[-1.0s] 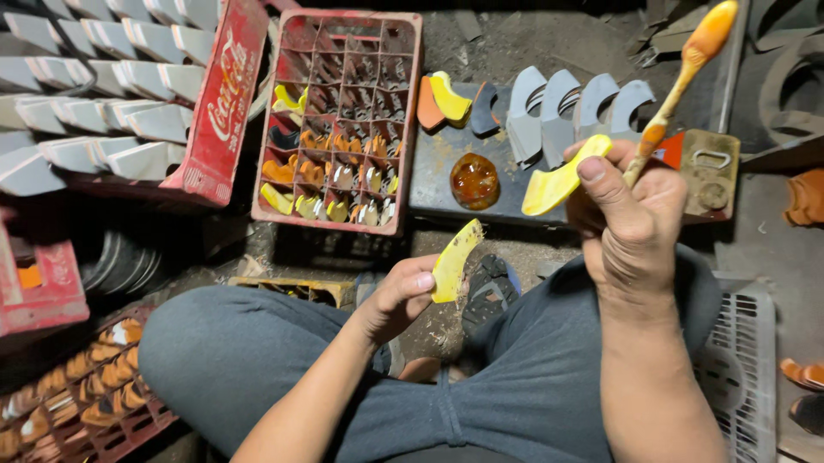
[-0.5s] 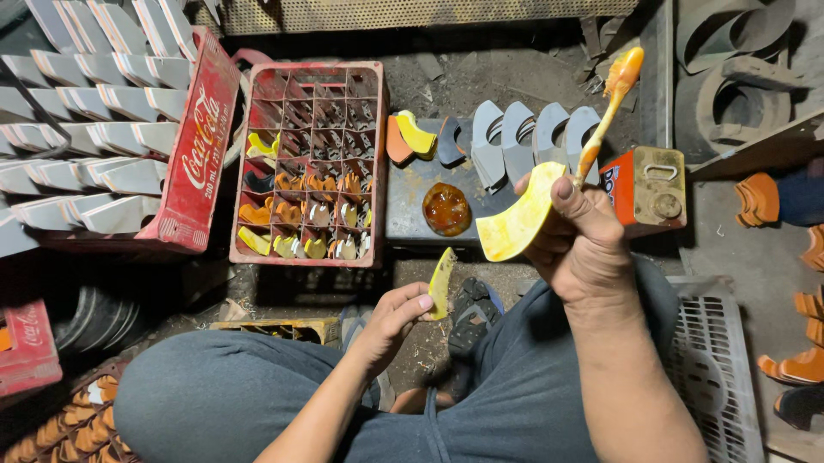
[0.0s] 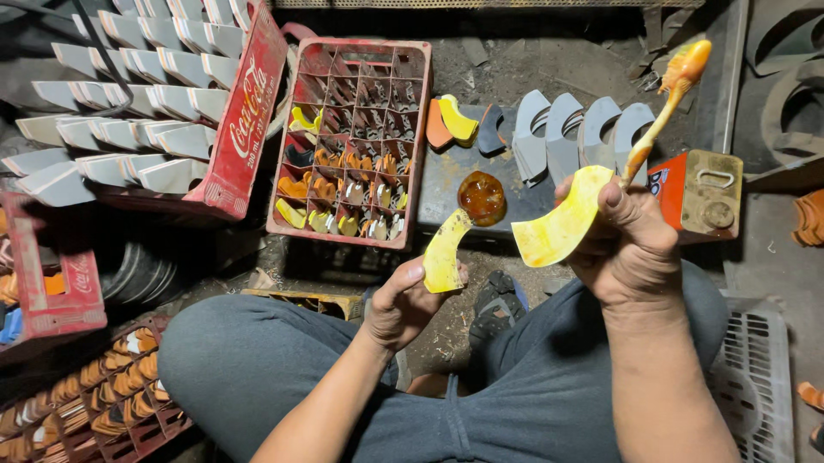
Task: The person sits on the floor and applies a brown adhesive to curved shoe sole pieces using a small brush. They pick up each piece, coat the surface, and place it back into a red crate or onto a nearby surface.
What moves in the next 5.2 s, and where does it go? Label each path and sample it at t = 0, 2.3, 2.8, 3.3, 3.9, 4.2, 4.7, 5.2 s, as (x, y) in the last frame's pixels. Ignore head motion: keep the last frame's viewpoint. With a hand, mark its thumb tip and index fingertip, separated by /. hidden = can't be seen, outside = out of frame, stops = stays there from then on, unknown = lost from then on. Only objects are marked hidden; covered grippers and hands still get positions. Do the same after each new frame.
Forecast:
dirty yellow curved sole piece: (444, 252) (467, 390) (551, 448) (444, 341) (457, 263) (484, 285) (476, 262) (474, 251)
glue-coated yellow curved sole piece: (565, 221) (723, 406) (711, 397) (699, 389) (606, 212) (476, 96) (618, 60) (586, 128)
orange and white glue toothbrush: (661, 118) hidden hidden hidden (725, 167) (575, 56) (713, 37) (635, 106)
left hand: (416, 269)/(455, 258) (436, 412)/(457, 415) outside (427, 362)/(447, 368) (442, 285)/(435, 306) (482, 310)/(460, 314) (468, 287)/(456, 290) (463, 269)/(462, 278)
right hand: (618, 185)/(571, 194) (809, 418)/(763, 379) unknown

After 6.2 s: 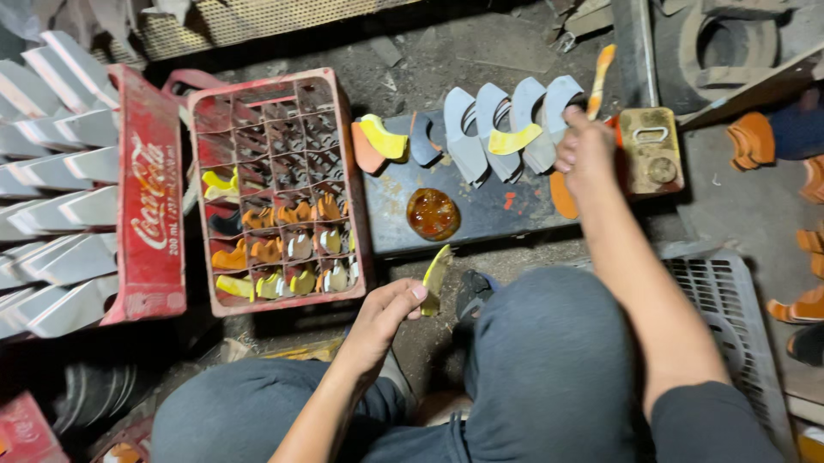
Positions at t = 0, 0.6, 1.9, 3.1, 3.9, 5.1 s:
dirty yellow curved sole piece: (435, 279) (460, 306) (442, 326) (388, 324) (391, 298) (466, 289)
orange and white glue toothbrush: (599, 85) (560, 228) (507, 265) (502, 275) (454, 201) (463, 222)
left hand: (421, 290)/(430, 303) (429, 329)/(464, 326) (420, 356)/(435, 346) (367, 355)/(394, 344) (374, 322)/(394, 319) (444, 294)/(465, 307)
right hand: (562, 98)/(562, 111) (515, 279)/(512, 262) (486, 310)/(485, 311) (496, 317)/(514, 329) (460, 203)/(467, 168) (517, 270)/(510, 242)

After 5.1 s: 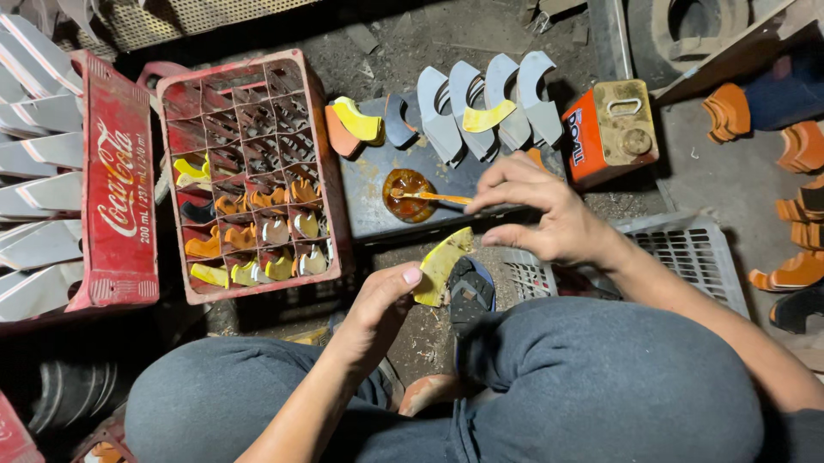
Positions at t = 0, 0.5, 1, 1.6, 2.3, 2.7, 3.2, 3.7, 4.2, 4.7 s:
dirty yellow curved sole piece: (440, 265) (444, 281) (450, 282) (438, 271) (446, 272) (445, 272) (443, 272) (420, 264) (398, 262) (398, 260)
left hand: (417, 270)/(441, 284) (423, 290)/(441, 307) (426, 296)/(443, 313) (418, 284)/(435, 301) (429, 294)/(439, 300) (431, 294)/(438, 300) (427, 294)/(436, 299) (398, 282)/(415, 294) (373, 291)/(412, 271) (372, 299)/(412, 252)
right hand: (490, 243)/(482, 216) (465, 265)/(457, 249) (472, 228)/(475, 231) (479, 273)/(472, 264) (475, 252)/(462, 250) (468, 256)/(460, 254) (468, 260)/(465, 264) (498, 304)/(476, 298) (509, 290)/(502, 273) (469, 362)/(473, 376)

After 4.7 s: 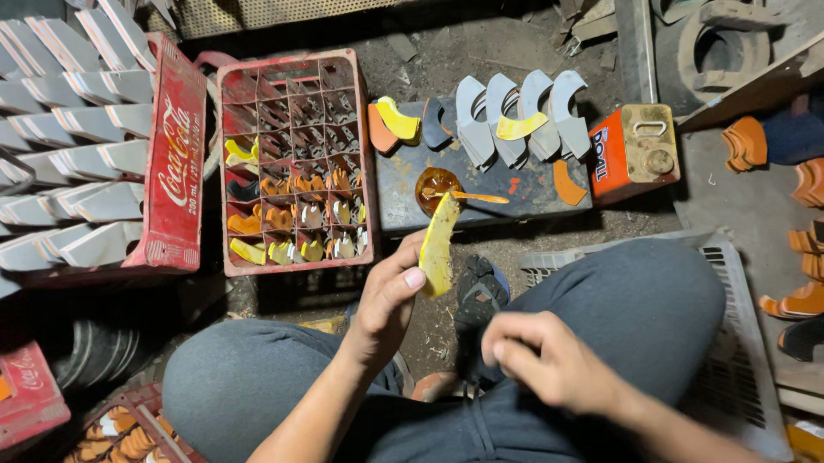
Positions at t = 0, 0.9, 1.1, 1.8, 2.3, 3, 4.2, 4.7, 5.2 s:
dirty yellow curved sole piece: (438, 244) (430, 245) (433, 244) (423, 238) (423, 241) (421, 242) (423, 247) (430, 257) (428, 256)
left hand: (414, 277)/(449, 241) (410, 276)/(444, 246) (414, 275)/(445, 249) (413, 271)/(436, 254) (410, 275)/(436, 257) (411, 274)/(434, 254) (406, 276)/(438, 248) (411, 288)/(450, 266) (407, 286)/(446, 256)
right hand: (493, 350)/(496, 364) (472, 324)/(477, 313) (477, 347)/(506, 272) (455, 347)/(469, 263) (453, 344)/(481, 266) (447, 350)/(455, 268) (468, 320)/(487, 324) (463, 341)/(475, 291) (469, 347)/(466, 307)

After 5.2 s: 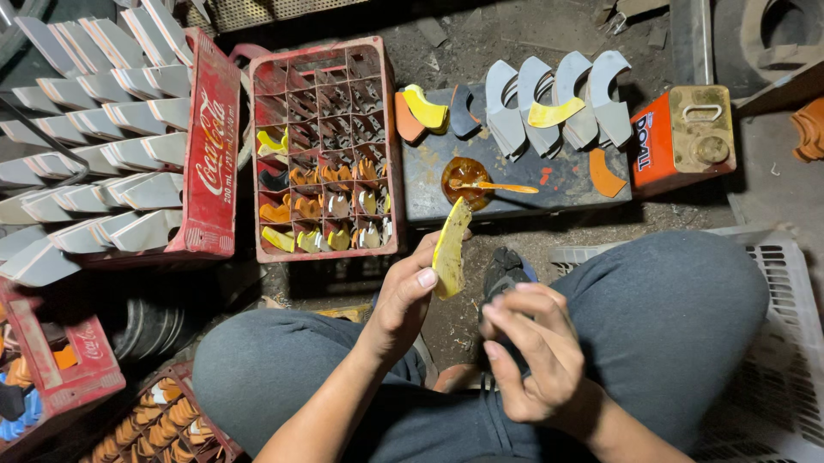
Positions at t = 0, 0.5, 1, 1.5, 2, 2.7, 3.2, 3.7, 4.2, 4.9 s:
dirty yellow curved sole piece: (451, 248) (448, 247) (447, 247) (447, 249) (445, 244) (443, 242) (447, 242) (451, 245) (441, 240) (455, 275)
left hand: (427, 278)/(470, 248) (425, 280)/(469, 252) (424, 277)/(469, 241) (425, 276)/(469, 259) (423, 273)/(462, 237) (420, 271)/(460, 240) (425, 274)/(465, 249) (433, 279)/(468, 258) (419, 271)/(459, 240) (421, 289)/(481, 261)
right hand: (489, 340)/(487, 301) (487, 338)/(483, 308) (513, 312)/(508, 296) (488, 313)/(492, 263) (489, 326)/(482, 284) (489, 324)/(487, 284) (485, 322)/(485, 282) (479, 318)/(481, 271) (481, 319)/(476, 272) (522, 262)/(503, 243)

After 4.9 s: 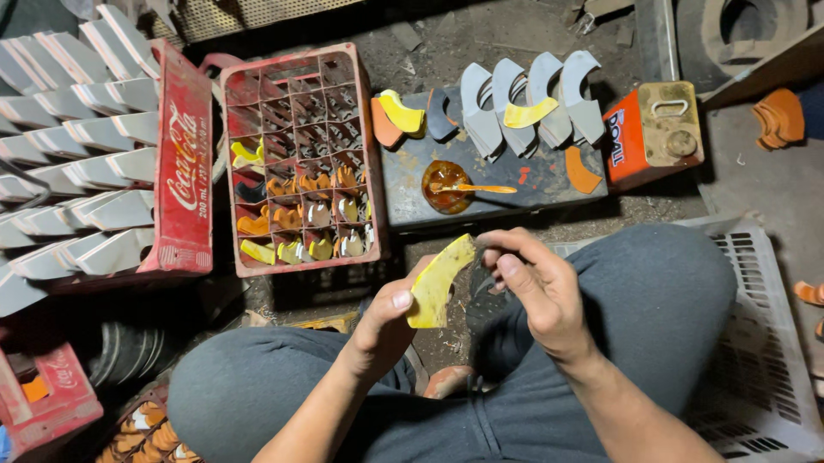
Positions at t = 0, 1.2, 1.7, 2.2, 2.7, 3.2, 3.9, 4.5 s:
dirty yellow curved sole piece: (438, 280) (448, 299) (433, 292) (450, 315) (452, 310) (414, 284) (346, 273) (629, 193)
left hand: (403, 298)/(464, 265) (413, 312)/(467, 292) (399, 307)/(456, 285) (419, 318)/(473, 318) (422, 317)/(477, 318) (378, 300)/(432, 277) (312, 292)/(356, 258) (616, 197)/(620, 198)
right hand: (505, 264)/(485, 246) (525, 251)/(520, 274) (488, 288)/(485, 258) (475, 295)/(473, 275) (515, 253)/(511, 247) (524, 265)/(513, 246) (697, 213)/(693, 229) (670, 216)/(666, 234)

